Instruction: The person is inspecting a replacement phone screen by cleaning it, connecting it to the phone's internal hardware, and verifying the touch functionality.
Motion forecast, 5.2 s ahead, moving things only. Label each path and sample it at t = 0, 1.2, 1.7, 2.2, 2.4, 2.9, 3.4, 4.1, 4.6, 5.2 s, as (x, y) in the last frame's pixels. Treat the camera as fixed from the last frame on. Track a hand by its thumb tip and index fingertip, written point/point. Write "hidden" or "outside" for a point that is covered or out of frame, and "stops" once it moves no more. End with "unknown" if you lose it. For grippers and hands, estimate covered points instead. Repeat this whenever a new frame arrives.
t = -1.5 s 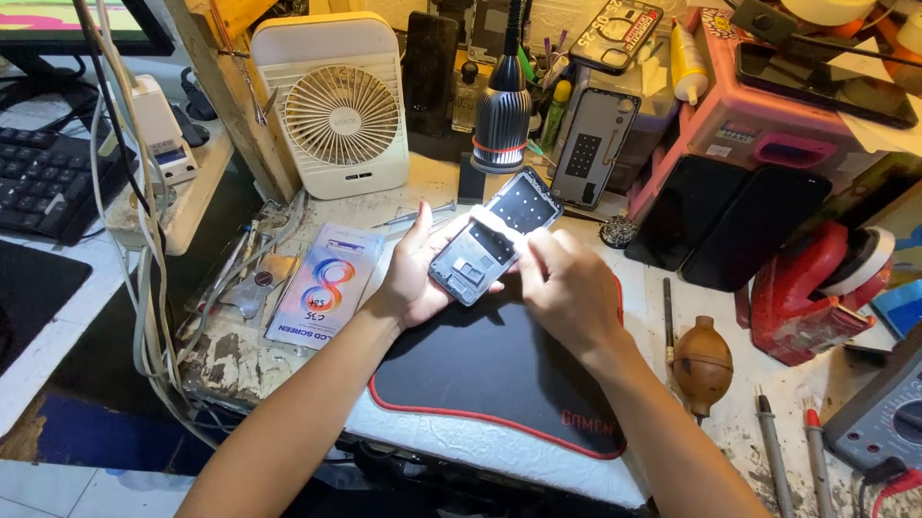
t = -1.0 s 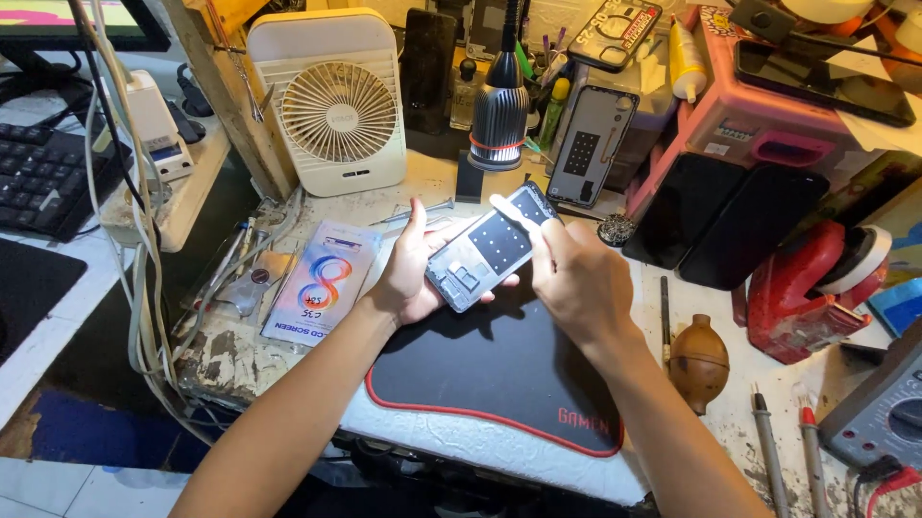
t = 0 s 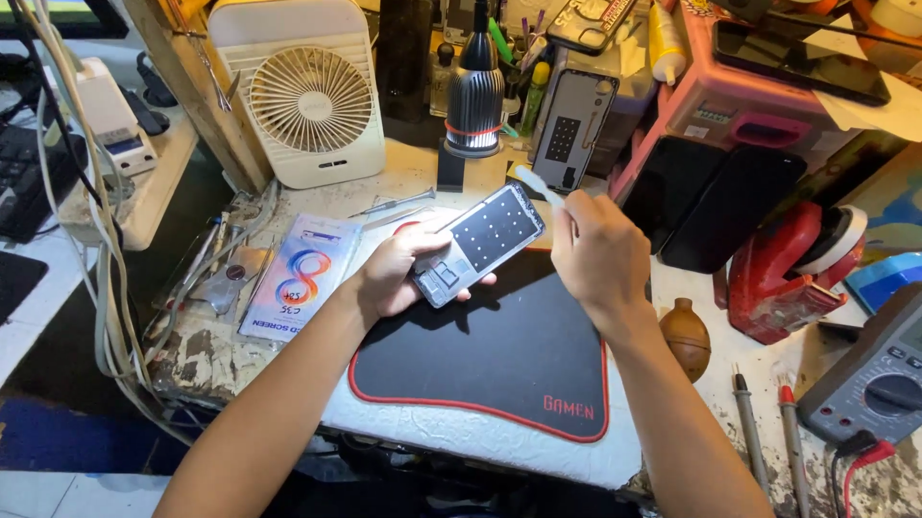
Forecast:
disassembled smartphone body: (477, 245) (476, 243) (471, 233) (465, 227) (465, 226) (462, 223) (452, 216) (382, 166) (396, 172) (466, 225)
white toothbrush: (552, 200) (549, 217) (563, 223) (559, 218) (574, 213) (583, 204) (565, 222) (422, 297) hidden hidden
left hand: (455, 232)/(478, 219) (453, 234)/(478, 216) (445, 224)/(471, 203) (439, 218)/(466, 190) (435, 217)/(462, 188) (430, 214)/(457, 188) (425, 207)/(450, 177) (353, 166)/(371, 137) (366, 174)/(387, 142) (448, 233)/(459, 193)
right hand: (563, 212)/(572, 227) (556, 227)/(564, 240) (560, 223)/(563, 232) (564, 226)/(568, 233) (572, 220)/(577, 228) (586, 216)/(597, 219) (570, 236)/(572, 230) (439, 275)/(431, 278) (400, 271)/(399, 270) (476, 263)/(464, 273)

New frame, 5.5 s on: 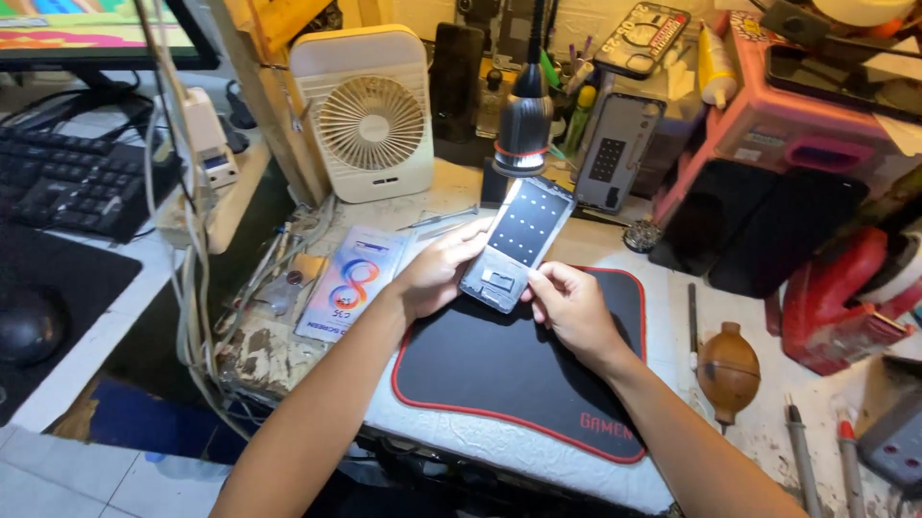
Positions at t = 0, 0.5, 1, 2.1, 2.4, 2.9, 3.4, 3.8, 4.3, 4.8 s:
left hand: (493, 236)/(508, 212) (496, 244)/(516, 221) (504, 255)/(520, 231) (497, 241)/(508, 221) (478, 225)/(488, 204) stops
right hand: (531, 273)/(523, 294) (542, 272)/(531, 296) (546, 276)/(533, 301) (538, 278)/(527, 294) (551, 278)/(543, 269) (634, 291)/(627, 301) (583, 291)/(578, 295) (578, 293)/(563, 300) (578, 301)/(576, 295) (596, 286)/(590, 284)

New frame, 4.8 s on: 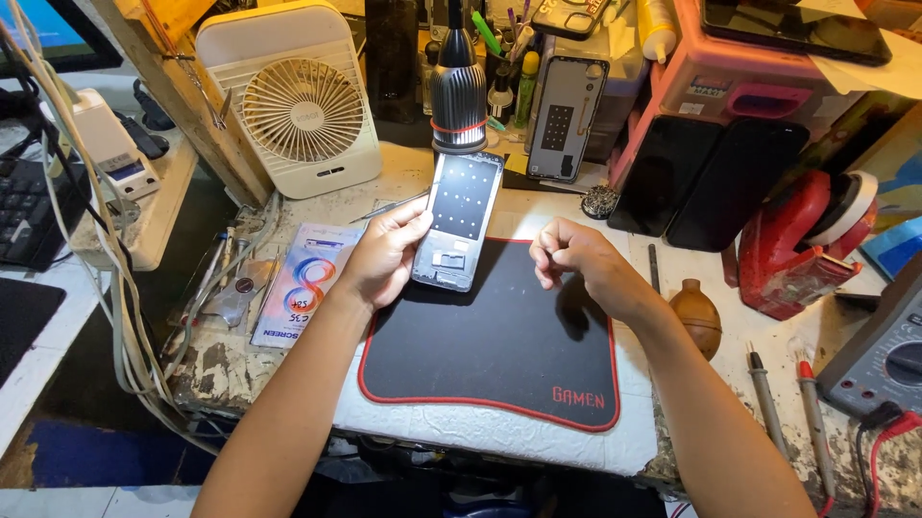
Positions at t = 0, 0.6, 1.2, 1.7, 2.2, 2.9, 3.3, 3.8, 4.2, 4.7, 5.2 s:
disassembled smartphone body: (457, 220) (470, 229) (459, 216) (481, 242) (465, 274) (463, 277) (469, 273) (465, 275) (463, 272) (461, 268) (464, 278)
left hand: (430, 212)/(443, 190) (442, 222)/(456, 200) (431, 210)/(446, 187) (450, 229)/(470, 219) (438, 218)/(460, 204) stops
right hand: (555, 260)/(549, 259) (552, 227)/(554, 274) (543, 230)/(535, 275) (499, 244)/(504, 284) (485, 268)/(494, 311) (483, 265)/(491, 310) (485, 259)/(489, 302) (484, 260)/(488, 301) (487, 262)/(497, 305) (487, 263)/(490, 300) (488, 259)/(479, 293)

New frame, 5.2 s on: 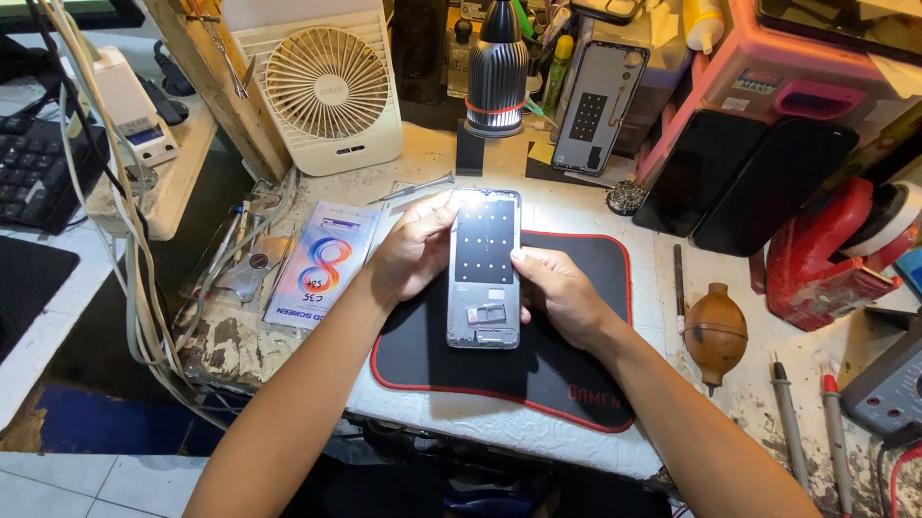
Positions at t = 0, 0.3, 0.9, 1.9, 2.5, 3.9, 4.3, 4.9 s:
disassembled smartphone body: (484, 268) (493, 257) (470, 229) (476, 247) (481, 256) (480, 258) (482, 261) (484, 251)
left hand: (458, 202)/(481, 198) (470, 207)/(487, 204) (468, 202)/(497, 214) (448, 215)/(497, 222) (462, 234)/(507, 240) (459, 229)/(513, 236) (461, 234)/(514, 241) (464, 231)/(518, 233)
right hand: (510, 250)/(500, 284) (516, 238)/(519, 282) (508, 257)/(490, 253) (519, 232)/(517, 261) (514, 244)/(514, 271) (517, 241)/(515, 267) (514, 245)/(506, 266) (511, 232)/(506, 251)

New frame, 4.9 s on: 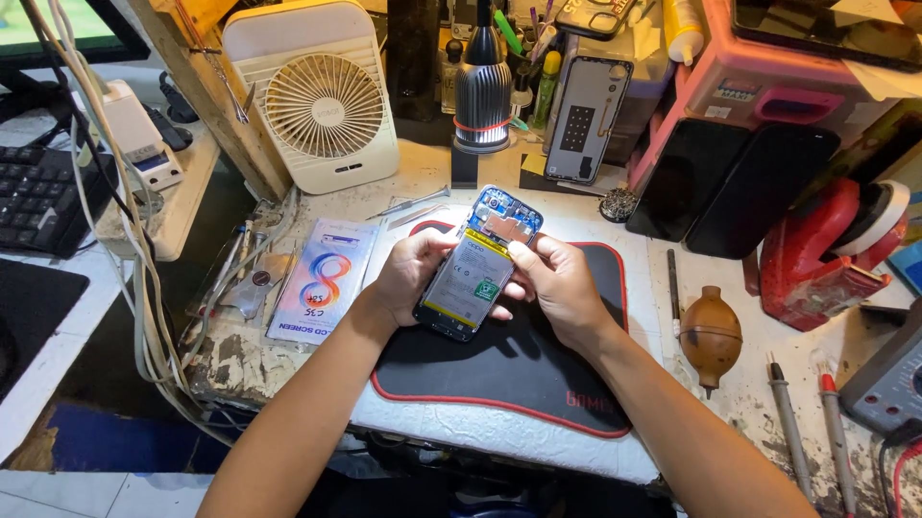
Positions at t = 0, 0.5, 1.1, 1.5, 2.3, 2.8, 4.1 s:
disassembled smartphone body: (477, 262) (478, 266) (483, 271) (492, 274) (475, 227) (466, 256) (470, 270)
left hand: (457, 243)/(510, 244) (457, 244)/(504, 252) (464, 252)/(515, 255) (469, 257)/(520, 255) (488, 257)/(463, 189) (453, 248)/(463, 224) (460, 256)/(464, 241)
right hand: (502, 242)/(498, 261) (514, 244)/(514, 269) (506, 246)/(505, 255) (510, 241)/(512, 250) (485, 285)/(492, 243) (493, 289)/(480, 272) (498, 269)/(491, 259)

